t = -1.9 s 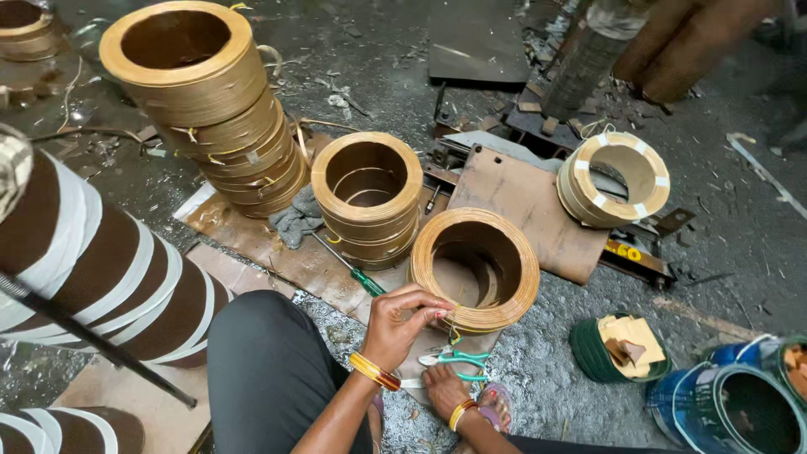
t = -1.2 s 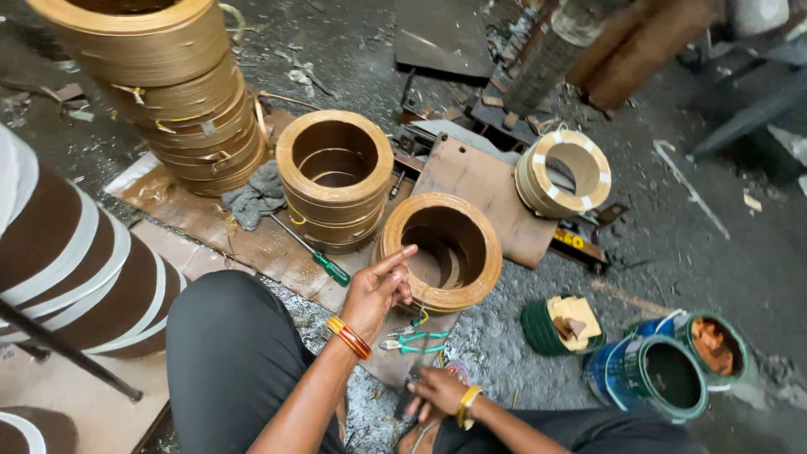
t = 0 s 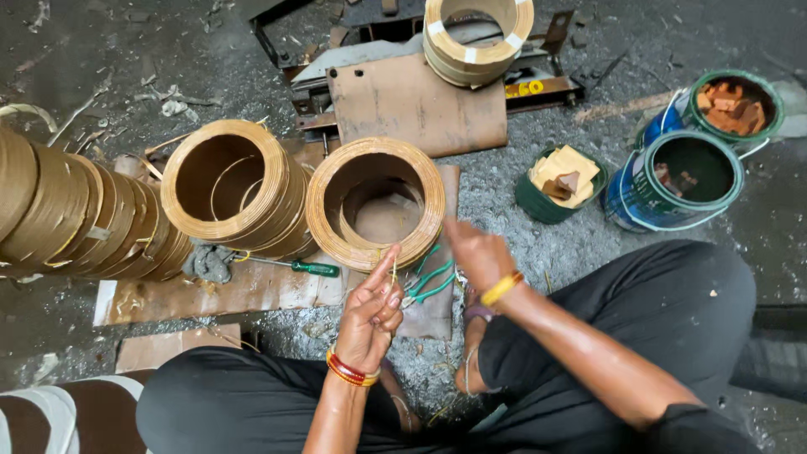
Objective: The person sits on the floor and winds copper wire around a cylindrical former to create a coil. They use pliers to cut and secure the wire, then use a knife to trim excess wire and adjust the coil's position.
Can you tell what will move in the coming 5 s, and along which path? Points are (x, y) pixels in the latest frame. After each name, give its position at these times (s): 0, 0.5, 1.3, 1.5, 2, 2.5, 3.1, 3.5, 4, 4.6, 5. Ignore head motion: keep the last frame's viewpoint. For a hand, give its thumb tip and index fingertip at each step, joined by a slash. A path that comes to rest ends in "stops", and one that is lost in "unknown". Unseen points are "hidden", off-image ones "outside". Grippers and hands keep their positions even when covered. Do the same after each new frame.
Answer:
dark-handled knife: (412, 263) (407, 281) (469, 265) (473, 259) (482, 260) stops
left hand: (390, 293)/(393, 250) (396, 281)/(398, 246) (367, 281)/(368, 273) (367, 281)/(370, 275) (374, 282)/(373, 275) (381, 276)/(378, 271) (381, 271)/(378, 271) (379, 271)/(377, 270) (378, 270)/(379, 269) stops
right hand: (457, 247)/(453, 237) (436, 276)/(436, 275) (388, 269)/(381, 280) (395, 271)/(391, 282) (388, 272)/(388, 286) (391, 273)/(387, 279) (384, 283)/(387, 280) (391, 276)/(390, 287) (387, 279)/(393, 277) (380, 287)/(390, 280) (396, 265)/(397, 280)

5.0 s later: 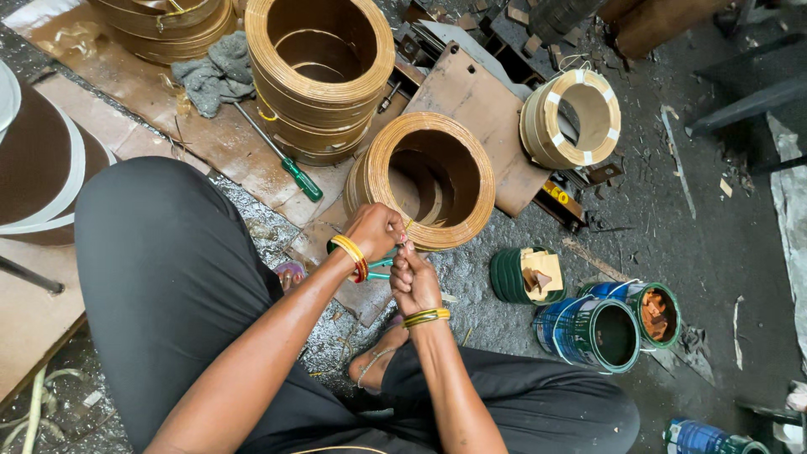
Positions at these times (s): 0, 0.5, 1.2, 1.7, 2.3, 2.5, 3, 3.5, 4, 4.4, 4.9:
green-handled long-nose pliers: (381, 264) (381, 264) (403, 267) (413, 268) (435, 316) (430, 300) (435, 289) (434, 288) (434, 297) (433, 280) (433, 286)
left hand: (399, 234)/(400, 234) (403, 231)/(402, 231) (407, 224)/(408, 229) (406, 233)/(408, 241) (415, 240)/(413, 241) (412, 238)/(412, 241) (409, 236)/(414, 243) (410, 234)/(413, 242) (421, 246)/(412, 245) (421, 238)/(411, 239) (419, 239)/(414, 238)
right hand: (412, 244)/(401, 255) (400, 244)/(413, 247) (390, 264)/(390, 253) (394, 269)/(393, 258) (424, 317)/(421, 318) (423, 305)/(417, 310) (426, 295)/(423, 304) (424, 289)/(427, 305) (421, 297)/(422, 308) (428, 294)/(449, 284) (421, 295)/(424, 302)

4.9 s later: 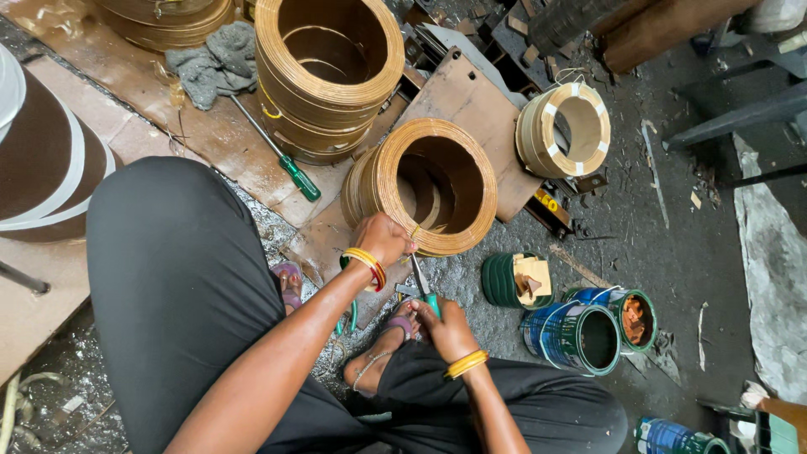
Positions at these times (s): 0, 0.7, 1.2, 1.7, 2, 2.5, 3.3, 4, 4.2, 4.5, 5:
green-handled long-nose pliers: (426, 293) (421, 309) (434, 284) (433, 287) (432, 287) (428, 289) (420, 295) (388, 272) stops
green-handled side cutters: (348, 317) (348, 317) (348, 317) (348, 317) (348, 317) (348, 317) (348, 317) (360, 315) (362, 315) (428, 289) (420, 268)
left hand: (414, 245)/(409, 244) (415, 241)/(411, 246) (408, 241)/(413, 241) (408, 241)/(414, 242) (411, 242)/(412, 241) (408, 242)/(412, 244) (408, 229)/(410, 235) (402, 229)/(406, 240) (404, 222)/(407, 227) stops
right hand: (415, 302)/(416, 308) (417, 326)/(400, 315) (446, 313)/(454, 273) (447, 304)/(454, 274) (447, 306)/(456, 275) (438, 305)/(448, 279) (422, 312)/(398, 305) (334, 292)/(339, 279) (345, 314)/(342, 316) (417, 291)/(400, 279) (415, 281)/(399, 273)

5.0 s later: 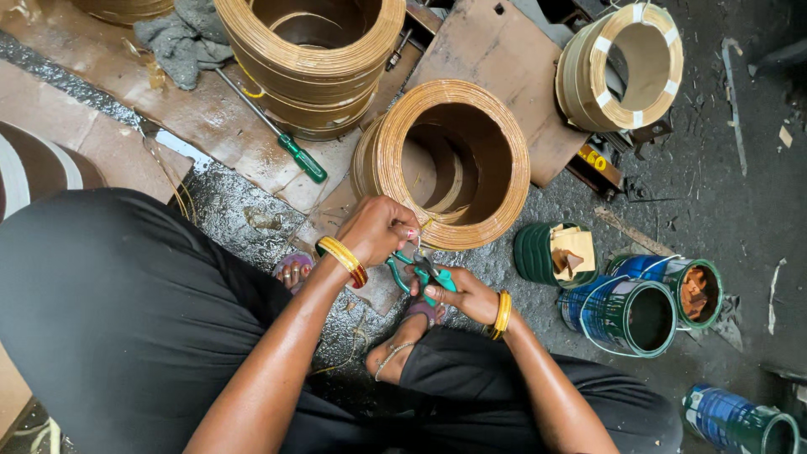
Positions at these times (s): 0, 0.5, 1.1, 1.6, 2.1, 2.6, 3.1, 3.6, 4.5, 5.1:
green-handled side cutters: (431, 277) (431, 274) (430, 273) (433, 282) (399, 286) (403, 269) stops
left hand: (412, 231)/(415, 234) (411, 231)/(416, 233) (412, 232)/(417, 233) (414, 234)/(417, 233) (411, 228)/(414, 233) (406, 228)/(412, 227) (390, 241)/(397, 236) (358, 273)/(362, 288) (322, 271)/(339, 280) (326, 240)/(322, 240)
right hand: (427, 291)/(411, 278) (422, 288)/(404, 275) (419, 287)/(402, 275) (422, 287)/(422, 302) (393, 300)/(405, 290) (414, 243)/(417, 226) (414, 234)/(420, 224) (414, 233)/(420, 227) (426, 224)/(421, 220) (428, 224)/(428, 213)

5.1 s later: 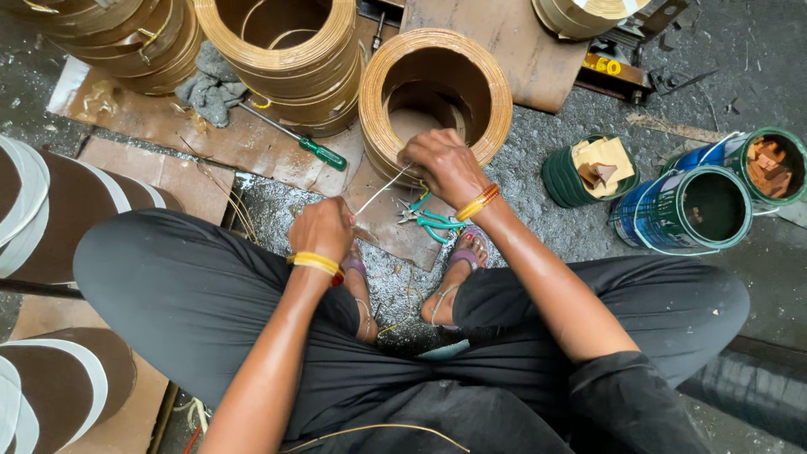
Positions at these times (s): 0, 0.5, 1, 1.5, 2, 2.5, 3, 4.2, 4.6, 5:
dark-handled knife: (489, 220) (489, 220) (489, 220) (489, 220) (489, 220) (489, 220) (483, 221) (489, 181) (438, 195) (443, 192)
left hand: (346, 218)/(344, 219) (370, 189)/(371, 184) (405, 190)/(401, 193) (400, 202)/(402, 185) (423, 190)/(431, 196) (432, 190)/(436, 185) (431, 191)/(426, 190) (415, 185)/(418, 188) (413, 194)/(418, 188) (417, 199)/(422, 192)
right hand: (417, 170)/(411, 159) (419, 185)/(410, 190) (404, 201)/(401, 201) (429, 208)/(425, 201) (473, 155)/(486, 141) (479, 179)/(478, 189) (462, 212)/(468, 211) (485, 182)/(477, 186) (443, 205)/(445, 202) (444, 195)/(447, 192)

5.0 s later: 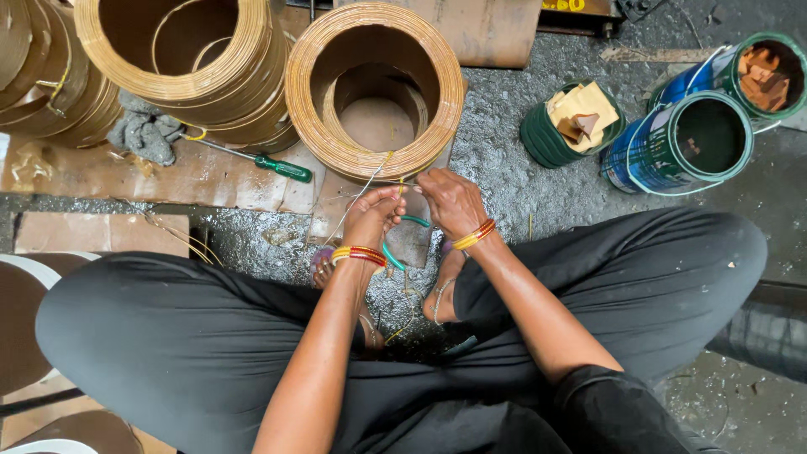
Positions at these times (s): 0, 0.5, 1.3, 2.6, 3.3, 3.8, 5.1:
brown paper-wrapped wire coil: (375, 91) (375, 91) (375, 91) (405, 140) (391, 102) (397, 89) (393, 90)
dark-handled knife: (420, 188) (445, 163) hidden (419, 83) (433, 50) (434, 29) (443, 44)
left hand: (396, 199)/(401, 190) (399, 195)/(404, 197) (396, 197)/(404, 197) (405, 137)/(411, 151) (417, 81)/(420, 97) (422, 71)/(419, 94) (418, 77)/(412, 106)
right hand: (422, 191)/(424, 187) (445, 177)/(441, 185) (427, 196)/(421, 190) (441, 128)/(443, 103) (449, 59)/(460, 69) (451, 53)/(462, 64) (455, 75)/(461, 83)

